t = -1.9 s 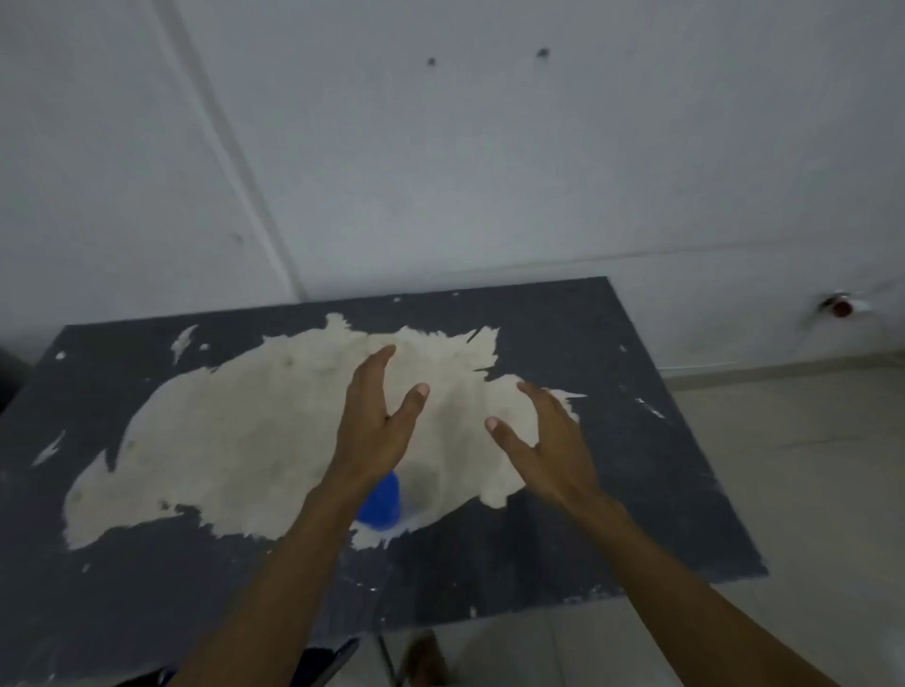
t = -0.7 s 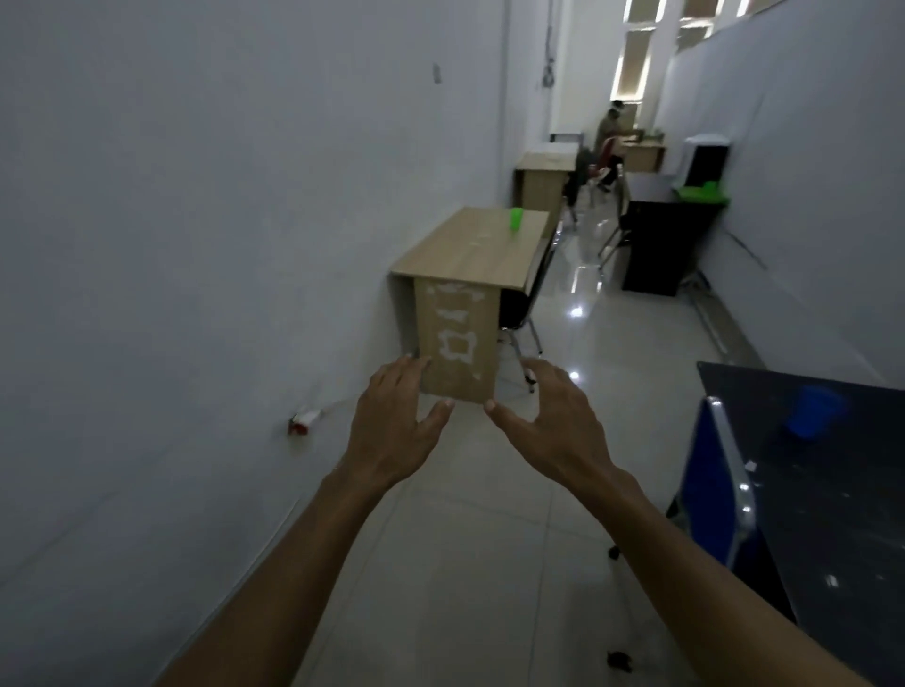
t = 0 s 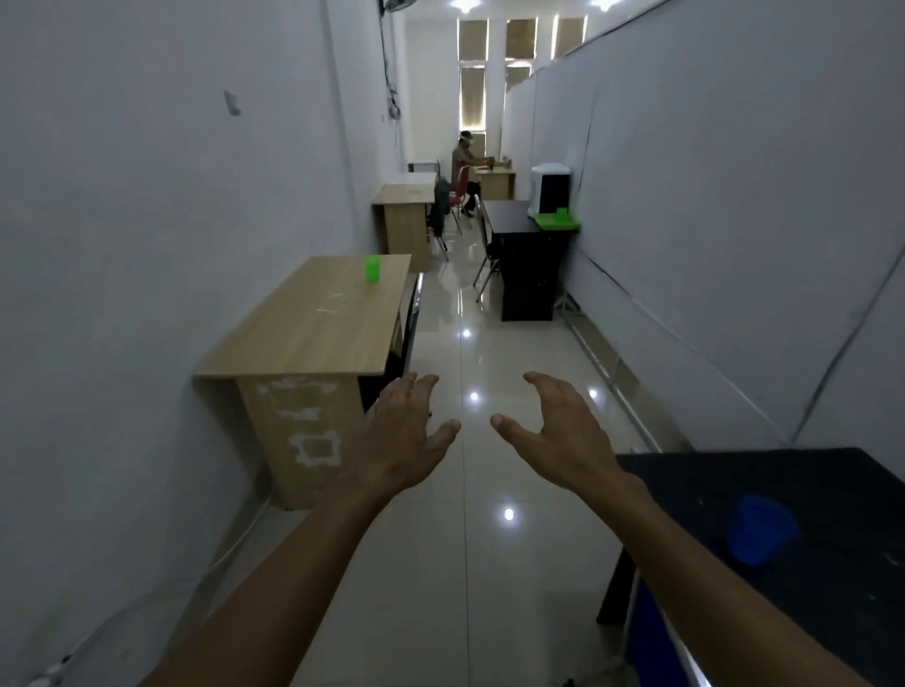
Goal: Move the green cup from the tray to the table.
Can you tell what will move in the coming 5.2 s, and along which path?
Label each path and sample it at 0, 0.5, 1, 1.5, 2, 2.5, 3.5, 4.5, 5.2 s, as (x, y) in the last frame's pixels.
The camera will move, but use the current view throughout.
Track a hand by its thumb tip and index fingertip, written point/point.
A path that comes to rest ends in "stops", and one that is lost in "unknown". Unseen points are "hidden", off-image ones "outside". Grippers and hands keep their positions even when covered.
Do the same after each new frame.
left hand: (455, 416)/(430, 370) (475, 297)/(459, 275) (470, 246)/(459, 233) (490, 215)/(481, 206) (502, 199)/(495, 192) (514, 184)/(509, 178) (539, 174)/(537, 170) (561, 209)/(558, 205) (563, 211)/(560, 209)
right hand: (495, 414)/(529, 368) (494, 301)/(513, 281) (493, 244)/(510, 232) (511, 209)/(522, 200) (517, 195)/(527, 189) (525, 182)/(535, 176) (546, 176)/(555, 172) (558, 207)/(569, 203) (560, 209)/(570, 205)

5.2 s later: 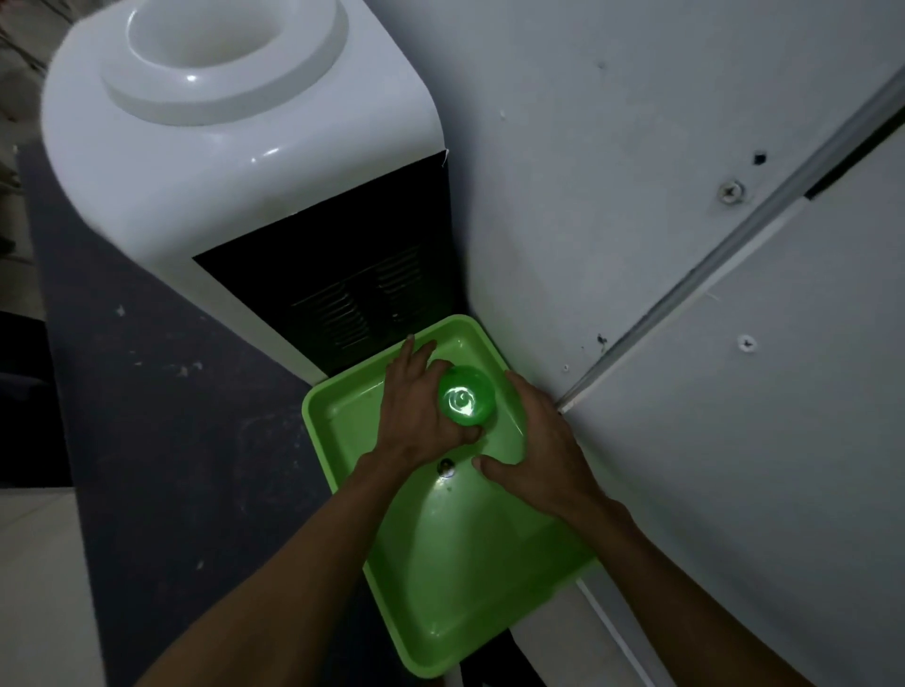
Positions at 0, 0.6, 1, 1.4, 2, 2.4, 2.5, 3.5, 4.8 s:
green plastic cup: (465, 397) (454, 455) (481, 627) outside hidden hidden hidden hidden hidden
left hand: (483, 433)/(447, 365) (469, 514)/(446, 417) outside/(466, 597) outside unknown
right hand: (473, 459)/(509, 372) (470, 454)/(455, 440) outside/(470, 606) outside unknown

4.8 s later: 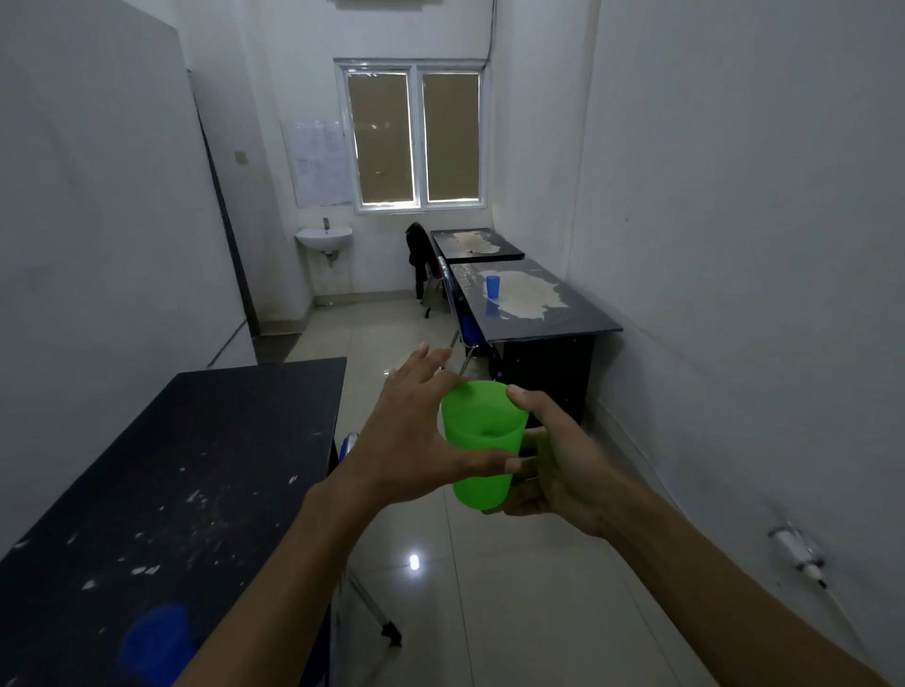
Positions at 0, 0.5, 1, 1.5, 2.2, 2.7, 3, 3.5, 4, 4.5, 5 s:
green plastic cup: (484, 441) (467, 301) (426, 256) (413, 235) (393, 220) (388, 211) (394, 208) (397, 206) (405, 200) (424, 196) (443, 197)
left hand: (511, 463)/(475, 373) (484, 302)/(458, 269) (436, 254)/(421, 235) (420, 234)/(409, 220) (398, 219)/(391, 210) (391, 210)/(387, 202) (397, 207)/(393, 200) (400, 205)/(397, 199) (406, 199)/(406, 195) (425, 196)/(425, 191) (442, 196)/(446, 192)
right hand: (507, 397)/(481, 441) (478, 274)/(466, 310) (433, 237)/(428, 266) (419, 222)/(415, 244) (397, 209)/(394, 226) (392, 202)/(390, 216) (397, 200)/(395, 213) (400, 199)/(398, 211) (408, 194)/(405, 203) (427, 191)/(425, 200) (446, 192)/(445, 202)

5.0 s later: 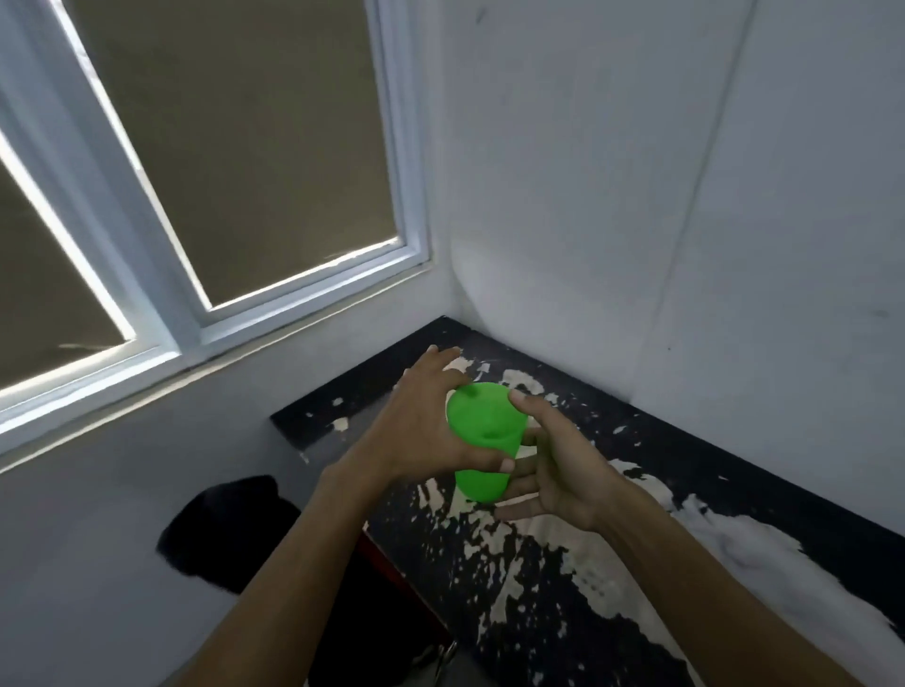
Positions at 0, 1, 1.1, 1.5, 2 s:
green plastic cup: (485, 436) (602, 477) (606, 496) (608, 536) (611, 541)
left hand: (511, 464)/(478, 375) (604, 504)/(608, 448) (606, 525)/(610, 468) (600, 567)/(609, 512) (603, 576)/(615, 518)
right hand: (507, 400)/(482, 441) (628, 469)/(610, 484) (632, 488)/(614, 503) (633, 530)/(622, 536) (636, 539)/(624, 541)

